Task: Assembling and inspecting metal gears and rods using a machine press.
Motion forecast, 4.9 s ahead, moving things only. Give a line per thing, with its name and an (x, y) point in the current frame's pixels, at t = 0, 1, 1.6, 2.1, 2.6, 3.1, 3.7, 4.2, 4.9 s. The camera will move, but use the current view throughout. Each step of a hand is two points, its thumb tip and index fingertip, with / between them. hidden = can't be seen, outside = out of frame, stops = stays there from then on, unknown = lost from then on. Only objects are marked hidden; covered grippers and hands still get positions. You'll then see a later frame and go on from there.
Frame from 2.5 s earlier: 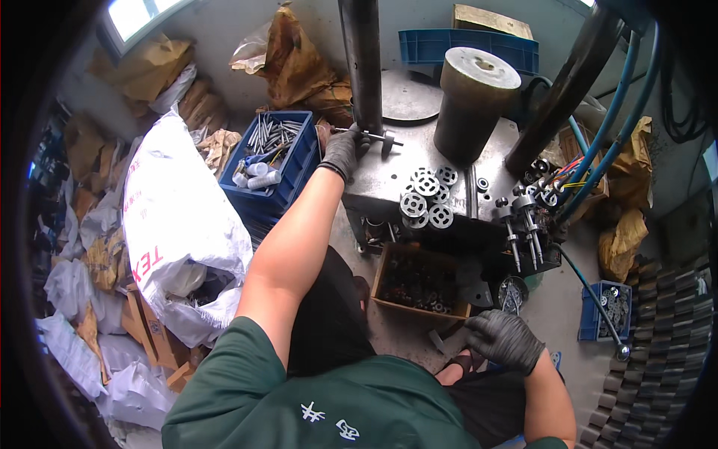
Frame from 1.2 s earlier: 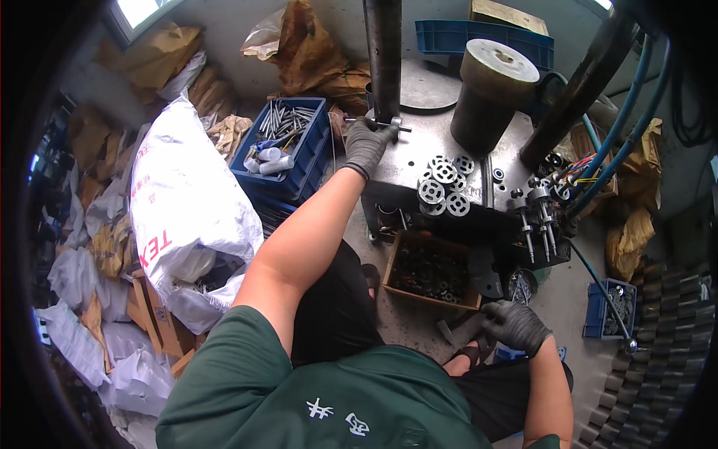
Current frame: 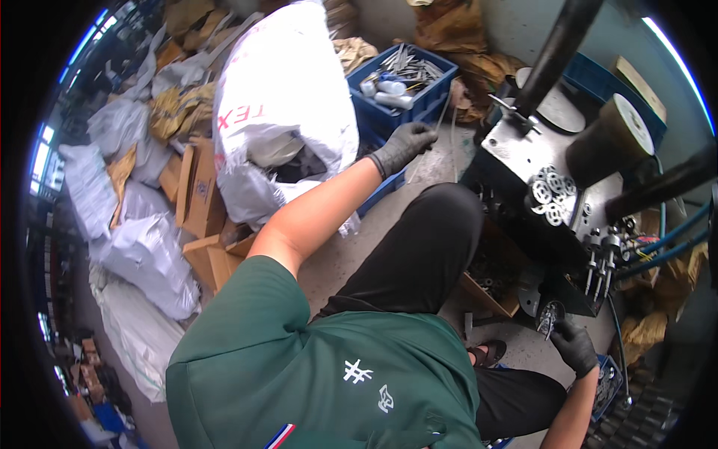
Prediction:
steel shaft: hidden hidden hidden (360, 158) (554, 103) (582, 184) (573, 183) stops
left hand: (435, 135)/(433, 141) (378, 180)/(374, 180) (371, 181)/(362, 177) (371, 170)/(368, 169) (562, 139)/(568, 126) (579, 207)/(584, 202) stops
right hand: (555, 335)/(556, 327) (557, 342)/(557, 337) (556, 339)/(555, 337) (554, 343)/(553, 342) (510, 309)/(511, 302) (479, 276)/(489, 259) (485, 269)/(497, 261) (482, 254)/(493, 249) unknown

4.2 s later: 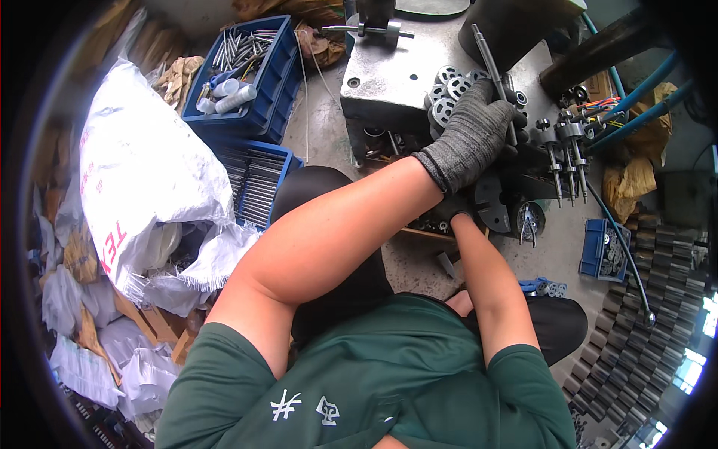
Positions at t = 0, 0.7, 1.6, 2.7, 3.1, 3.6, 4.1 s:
steel shaft: (496, 82) (497, 85) (518, 120) (539, 209) (536, 208) (552, 196) (504, 134)
small steel collar: hidden hidden hidden (576, 193) (564, 194) (557, 195) hidden
left hand: (512, 111)/(512, 99) (511, 113)/(512, 104) (523, 160)/(526, 142) (515, 242)/(516, 221) (516, 238)/(517, 219) (516, 212)/(510, 197) (454, 115)/(450, 114)

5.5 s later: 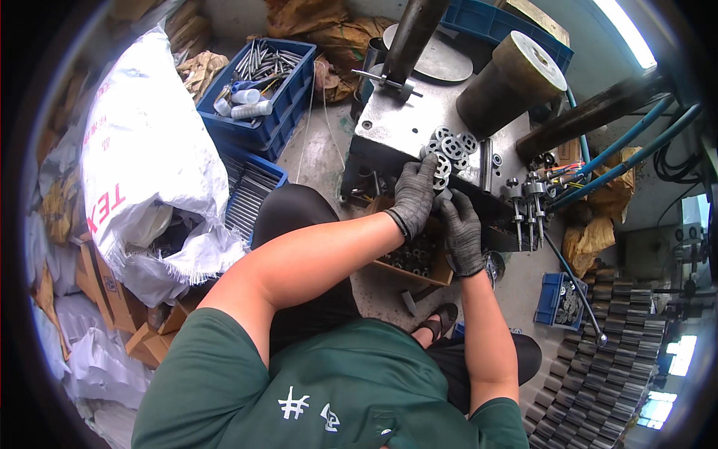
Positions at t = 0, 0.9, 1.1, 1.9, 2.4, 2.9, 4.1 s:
steel shaft: hidden (461, 244) (488, 232) (480, 215) (484, 204) (480, 217) (534, 29)
small steel collar: hidden hidden hidden (480, 216) (484, 201) (483, 198) (533, 15)
perforated metal gear: (443, 199) (474, 222) (518, 211) (576, 118) (549, 55) stops
dark steel sleeve tube: (487, 164) (487, 164) (487, 164) (487, 164) (486, 164) (488, 166) outside
press lever with ball knob: (577, 284) (577, 284) (577, 284) (577, 284) (577, 284) (577, 284) (662, 300)
left hand: (430, 155)/(432, 169) (420, 169)/(430, 182) (458, 235)/(466, 224) (479, 240)/(479, 240) (487, 222)/(486, 224) (484, 225)/(483, 222) (538, 21)/(535, 8)
right hand: (445, 201)/(448, 190) (471, 231)/(465, 212) (518, 227)/(510, 201) (577, 122)/(583, 108) (542, 55)/(555, 52) (576, 107)/(581, 98) (662, 217)/(668, 216)

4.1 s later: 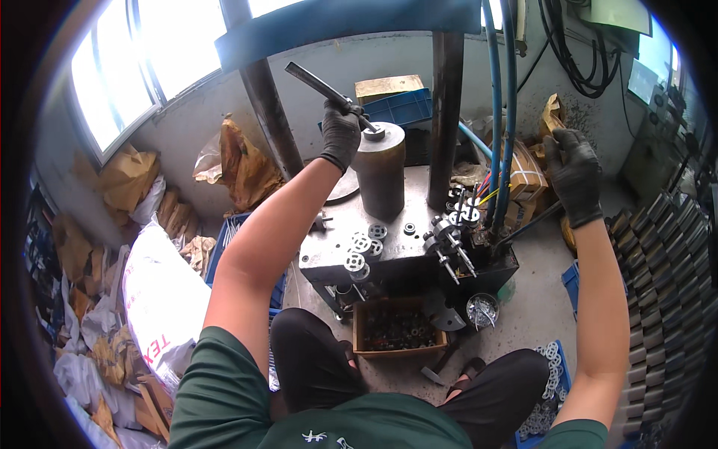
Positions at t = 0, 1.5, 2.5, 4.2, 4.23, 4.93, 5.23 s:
steel shaft: (359, 117) (372, 107) (375, 108) stops
dark steel sleeve tube: (317, 84) (366, 60) (370, 60) (370, 82) stops
press lever with ball knob: (535, 220) (513, 272) (518, 288) (520, 285) (522, 287) (523, 282) (526, 292)
left hand: (356, 108)/(348, 101) (377, 102)/(369, 88) (378, 103)/(367, 85) (377, 101)/(371, 96) stops
right hand: (548, 140)/(555, 131) (531, 309)/(532, 291) (530, 331)/(536, 328) (533, 329)/(533, 313) (532, 333)/(532, 317) (540, 329)/(536, 313) (536, 338)/(534, 333)

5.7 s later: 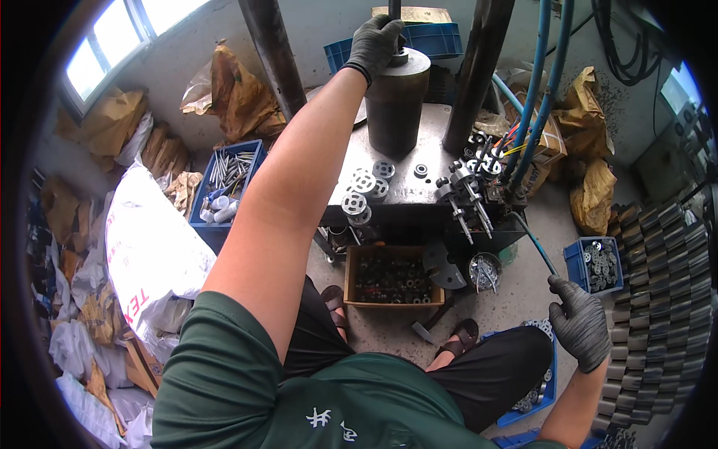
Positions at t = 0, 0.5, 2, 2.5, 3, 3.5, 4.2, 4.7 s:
steel shaft: (396, 39) (394, 40) (404, 42) (409, 232) (418, 245) (427, 232) (406, 203) (407, 209)
small steel collar: hidden hidden hidden (410, 217) (416, 227) (428, 241) (410, 222) (411, 212)
perforated metal gear: (398, 57) (398, 57) (402, 56) (409, 244) (422, 261) (438, 257) (421, 240) (421, 231)
dark steel sleeve tube: (395, 9) (392, 8) outside (410, 178) stops
press lever with ball knob: (543, 256) (545, 263) (560, 184) (562, 248) stops
left hand: (402, 23)/(402, 26) (400, 25)/(401, 27) (403, 32)/(403, 31) (412, 194)/(420, 209) (426, 216)/(424, 223) (437, 255)/(446, 232) (423, 235)/(425, 214) (410, 216)/(415, 193)
right hand: (555, 307)/(553, 285) (552, 311)/(549, 300) (578, 92)/(591, 106) (589, 151)/(594, 152) (497, 286)/(501, 268) (460, 236)/(435, 233) (449, 224)/(424, 223) (442, 238)/(420, 224)

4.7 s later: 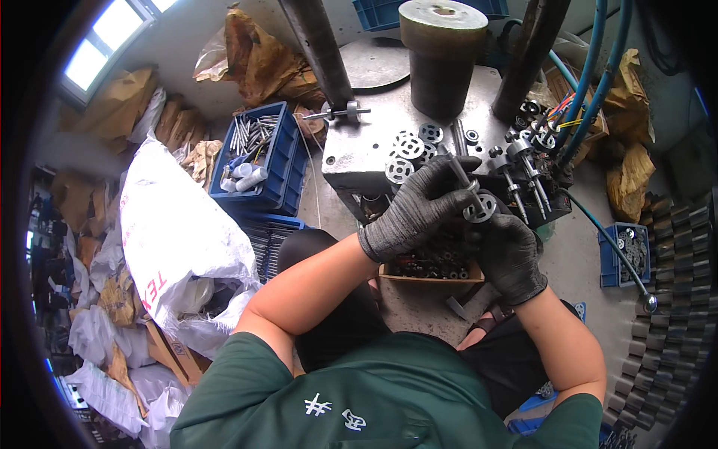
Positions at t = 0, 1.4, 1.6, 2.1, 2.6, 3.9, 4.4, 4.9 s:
steel shaft: (467, 182) (327, 99) stops
small steel collar: (472, 186) (321, 100) stops
perforated metal gear: (480, 208) (343, 95) stops
steel shaft: hidden hidden hidden hidden hidden (273, 237) (335, 105) (427, 114)
left hand: (468, 190)/(472, 164) (321, 90)/(322, 95) (327, 89)/(329, 93) (317, 100)/(322, 100) (283, 225)/(284, 223) (285, 242)/(278, 238) (353, 128)/(356, 106) (455, 142)/(455, 131)
right hand: (503, 218)/(477, 200) (485, 218)/(464, 220) (494, 223)/(474, 225) (510, 237)/(499, 229) (548, 274)/(542, 260) (546, 272)/(545, 264) (480, 286)/(479, 275) (436, 263)/(428, 248)

